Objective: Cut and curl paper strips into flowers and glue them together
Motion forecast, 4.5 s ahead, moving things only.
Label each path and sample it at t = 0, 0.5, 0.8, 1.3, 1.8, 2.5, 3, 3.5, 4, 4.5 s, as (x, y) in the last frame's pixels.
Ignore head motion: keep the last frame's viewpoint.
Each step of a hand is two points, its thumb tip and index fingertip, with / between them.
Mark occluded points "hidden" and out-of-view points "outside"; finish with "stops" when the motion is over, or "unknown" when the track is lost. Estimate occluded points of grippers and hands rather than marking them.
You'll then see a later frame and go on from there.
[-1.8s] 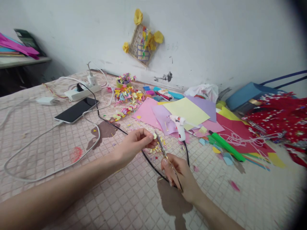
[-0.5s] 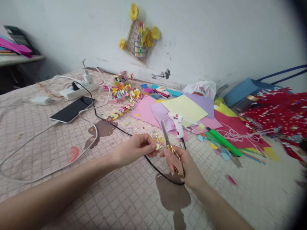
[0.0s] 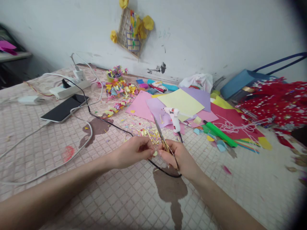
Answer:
gold-handled scissors: (165, 144) (167, 142) (165, 145) (165, 144) (164, 145) (162, 151) stops
small pale yellow paper piece: (155, 153) (156, 146) (151, 138) (156, 151) (152, 138) (148, 134) stops
left hand: (157, 153)/(153, 155) (158, 147)/(153, 150) (153, 138)/(150, 141) (158, 151)/(155, 153) (153, 137)/(149, 140) (151, 132)/(146, 136) stops
right hand: (158, 152)/(160, 154) (158, 147)/(160, 152) (161, 146)/(160, 156) (157, 151)/(160, 155) (161, 146)/(160, 157) (160, 156)/(166, 166) (160, 156)/(166, 166) (160, 156)/(167, 166) (159, 155)/(167, 166) (156, 158)/(169, 166)

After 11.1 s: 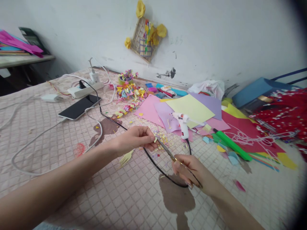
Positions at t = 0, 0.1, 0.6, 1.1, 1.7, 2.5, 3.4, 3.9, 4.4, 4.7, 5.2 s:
small pale yellow paper piece: (155, 140) (156, 139) (158, 139) (158, 138) (155, 133) (155, 133) (156, 135) (157, 137) (158, 139) (159, 141) (159, 138)
left hand: (159, 139)/(153, 141) (159, 138)/(154, 141) (161, 137)/(156, 142) (160, 137)/(156, 141) (157, 131)/(152, 135) (157, 132)/(152, 135) (158, 135)/(153, 139) (158, 136)/(155, 140) (159, 137)/(156, 141) (161, 139)/(157, 144) (160, 137)/(156, 142)
right hand: (172, 160)/(177, 174) (173, 161)/(175, 175) (169, 160)/(169, 174) (171, 159)/(171, 171) (169, 161)/(175, 174) (168, 162)/(178, 173) (166, 161)/(171, 174) (167, 161)/(170, 174) (168, 160)/(172, 174) (169, 159)/(170, 172) (168, 160)/(168, 173)

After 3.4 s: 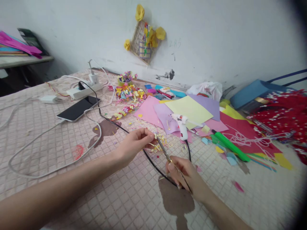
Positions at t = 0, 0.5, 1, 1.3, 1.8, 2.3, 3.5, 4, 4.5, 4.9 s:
small pale yellow paper piece: (155, 136) (156, 138) (157, 140) (158, 142) (158, 140) (158, 140) stops
left hand: (157, 137)/(153, 140) (157, 137)/(154, 142) (159, 138)/(155, 142) (161, 141)/(156, 146) (159, 139)/(156, 143) (160, 140)/(156, 145) (160, 141)/(156, 146) (161, 142)/(156, 145) (161, 141)/(156, 143) (162, 143)/(158, 146)
right hand: (166, 163)/(171, 176) (167, 163)/(170, 176) (167, 161)/(172, 176) (168, 161)/(169, 174) (168, 162)/(168, 174) (168, 161)/(169, 174) (168, 161)/(172, 176) (167, 161)/(173, 176) (171, 162)/(170, 176) (173, 159)/(169, 174)

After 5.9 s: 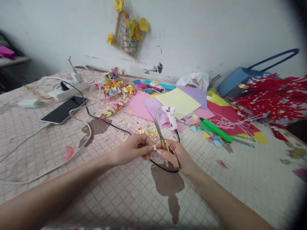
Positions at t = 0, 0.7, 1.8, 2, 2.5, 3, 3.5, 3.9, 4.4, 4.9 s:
gold-handled scissors: (164, 143) (166, 143) (161, 144) (159, 146) (159, 148) (159, 148) (159, 148) (166, 140) (162, 144) (162, 144)
small pale yellow paper piece: (155, 148) (157, 147) (149, 134) (147, 131) (146, 132) (146, 131) (146, 132) (151, 142) (154, 154) (154, 153)
left hand: (157, 148)/(153, 151) (159, 150)/(155, 149) (151, 135)/(147, 137) (149, 132)/(145, 135) (149, 132)/(145, 134) (148, 132)/(144, 135) (149, 132)/(145, 135) (154, 142)/(149, 145) (157, 155)/(153, 156) (158, 154)/(153, 155)
right hand: (156, 150)/(157, 155) (158, 150)/(161, 153) (160, 146)/(158, 158) (158, 149)/(158, 161) (157, 150)/(159, 162) (155, 150)/(161, 162) (155, 151)/(162, 163) (158, 145)/(161, 151) (155, 152)/(158, 155) (155, 151)/(158, 154)

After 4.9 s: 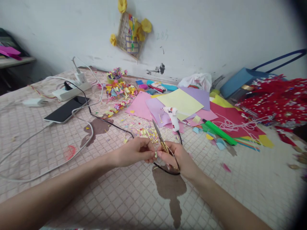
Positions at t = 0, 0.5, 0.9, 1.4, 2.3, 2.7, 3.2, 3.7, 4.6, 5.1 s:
gold-handled scissors: (164, 145) (165, 144) (163, 146) (164, 149) (166, 151) stops
small pale yellow paper piece: (156, 155) (157, 150) (150, 139) (146, 135) (146, 137) stops
left hand: (159, 156)/(154, 157) (160, 152)/(156, 154) (152, 140)/(148, 142) (149, 136)/(144, 137) (149, 137)/(144, 138) stops
right hand: (157, 152)/(159, 156) (156, 151)/(160, 155) (162, 148)/(163, 161) (162, 153)/(171, 164) (164, 155)/(175, 164) stops

